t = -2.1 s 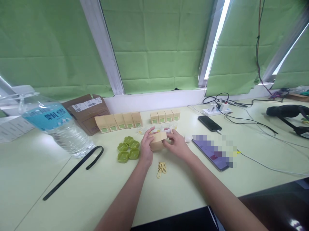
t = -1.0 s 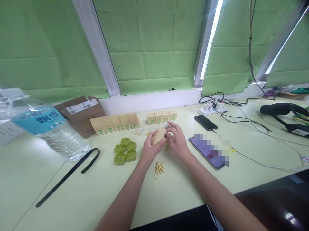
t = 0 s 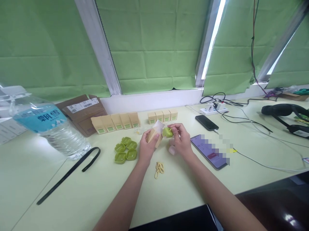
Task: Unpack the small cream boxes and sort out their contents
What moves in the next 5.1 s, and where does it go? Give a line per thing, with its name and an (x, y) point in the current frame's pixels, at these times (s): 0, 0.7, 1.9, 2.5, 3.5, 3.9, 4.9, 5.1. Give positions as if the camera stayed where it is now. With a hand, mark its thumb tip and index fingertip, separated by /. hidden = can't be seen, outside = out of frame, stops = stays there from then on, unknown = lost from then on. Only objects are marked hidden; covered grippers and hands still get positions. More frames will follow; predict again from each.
small cream cardboard box: (154, 135) (158, 134) (160, 135) (157, 137) (158, 137) (164, 135) (148, 132) (147, 131)
small green plastic dish: (167, 132) hidden (166, 152) (165, 149) (165, 151) (164, 152) (166, 144) (168, 143)
left hand: (159, 134)/(153, 130) (160, 135)/(152, 131) (158, 141)/(156, 133) (158, 141)/(154, 131) (157, 141)/(155, 131) (157, 142)/(159, 133) (151, 138)/(144, 129) (151, 137)/(142, 129)

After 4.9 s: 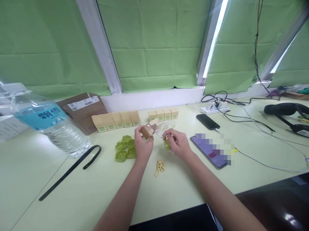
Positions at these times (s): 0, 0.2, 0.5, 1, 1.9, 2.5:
small cream cardboard box: (148, 130) (148, 130) (153, 129) (157, 132) (153, 128) (144, 107)
left hand: (151, 136)/(145, 127) (152, 135)/(142, 127) (154, 134)/(145, 126) (154, 131)/(153, 128) (149, 125)/(135, 118) (146, 102)/(143, 102)
right hand: (169, 135)/(164, 137) (171, 133)/(166, 135) (169, 135)/(165, 135) (172, 134)/(167, 133) (173, 132)/(169, 129) (172, 133)/(166, 130)

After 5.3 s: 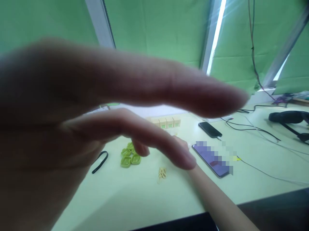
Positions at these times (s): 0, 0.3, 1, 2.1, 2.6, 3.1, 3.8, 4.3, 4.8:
small green plastic dish: hidden hidden (169, 151) (167, 151) (168, 152) (168, 153) (171, 148) (159, 139) (163, 141)
right hand: (171, 143)/(166, 143) (172, 143)/(166, 141) (170, 144)/(165, 138) (169, 143)/(164, 145) (169, 145)/(165, 148) (169, 145)/(165, 147) (174, 140)/(171, 138) (171, 140)/(169, 135) (164, 147)/(163, 137)

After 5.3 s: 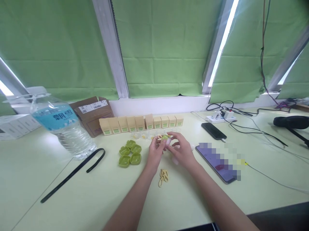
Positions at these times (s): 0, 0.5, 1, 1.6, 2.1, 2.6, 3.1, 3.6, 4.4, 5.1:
small green plastic dish: (165, 139) (161, 140) (164, 138) (164, 139) hidden hidden hidden (168, 145) (161, 142) (163, 143)
left hand: (165, 139)/(164, 137) (165, 142)/(164, 135) (165, 139)/(162, 136) (164, 140)/(164, 138) (165, 141)/(167, 143) (165, 144)/(169, 143) (167, 142)/(168, 147) (167, 141)/(169, 141) (158, 138)/(161, 142) (161, 138)/(163, 143)
right hand: (167, 145)/(167, 134) (166, 143)/(165, 136) (166, 144)/(165, 136) (166, 144)/(165, 135) (166, 147)/(164, 138) (165, 147)/(163, 141) (166, 147)/(168, 143) (173, 139)/(169, 137) (168, 147)/(168, 137) (167, 145)/(167, 138)

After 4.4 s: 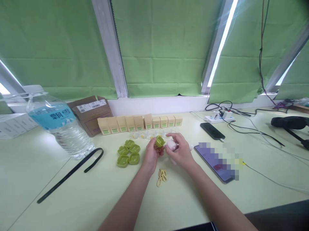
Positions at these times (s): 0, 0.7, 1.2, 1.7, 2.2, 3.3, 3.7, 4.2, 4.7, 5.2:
small green plastic dish: (160, 142) (161, 143) (163, 143) (163, 144) (163, 144) (169, 137) (168, 137) (169, 138) (167, 138) (166, 140)
pale pink squishy toy: (171, 145) (168, 143) (173, 138) hidden hidden hidden hidden hidden hidden hidden
left hand: (156, 137)/(159, 142) (159, 138)/(162, 143) (160, 138)/(162, 143) (160, 138)/(162, 144) (160, 138)/(163, 144) (166, 143)/(165, 138) (166, 143)/(166, 142) (166, 143)/(166, 142) (166, 144)/(166, 143) (166, 144)/(165, 145)
right hand: (167, 147)/(166, 137) (165, 145)/(166, 138) (172, 138)/(172, 133) (184, 139)/(182, 134) (180, 138)/(176, 134) (169, 140)/(168, 137) (171, 138)/(166, 137) (169, 140)/(166, 138) (171, 138)/(167, 146) (166, 142)/(165, 140)

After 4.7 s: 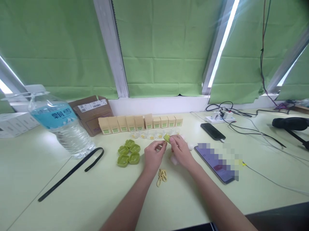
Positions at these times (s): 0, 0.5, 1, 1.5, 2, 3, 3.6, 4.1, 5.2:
small green plastic dish: (167, 138) (167, 140) (165, 140) (167, 140) (166, 140) (154, 140) (155, 140) (164, 144) (111, 163)
yellow rubber band: (165, 142) (166, 142) (167, 143) (168, 144) (166, 150) (160, 166) (158, 156) hidden (161, 179)
left hand: (166, 144)/(166, 144) (166, 144)/(166, 146) (159, 141)/(163, 138) (167, 145)/(166, 137) (166, 144)/(166, 138) (154, 141)/(155, 141) (156, 143)/(156, 136) (162, 141)/(163, 138) (107, 160)/(108, 163)
right hand: (172, 138)/(167, 146) (166, 142)/(165, 140) (165, 144)/(164, 142) (168, 143)/(167, 142) (170, 143)/(171, 144) (169, 169)/(167, 171) (162, 157)/(162, 158) (167, 147)/(164, 141) (160, 181)/(158, 179)

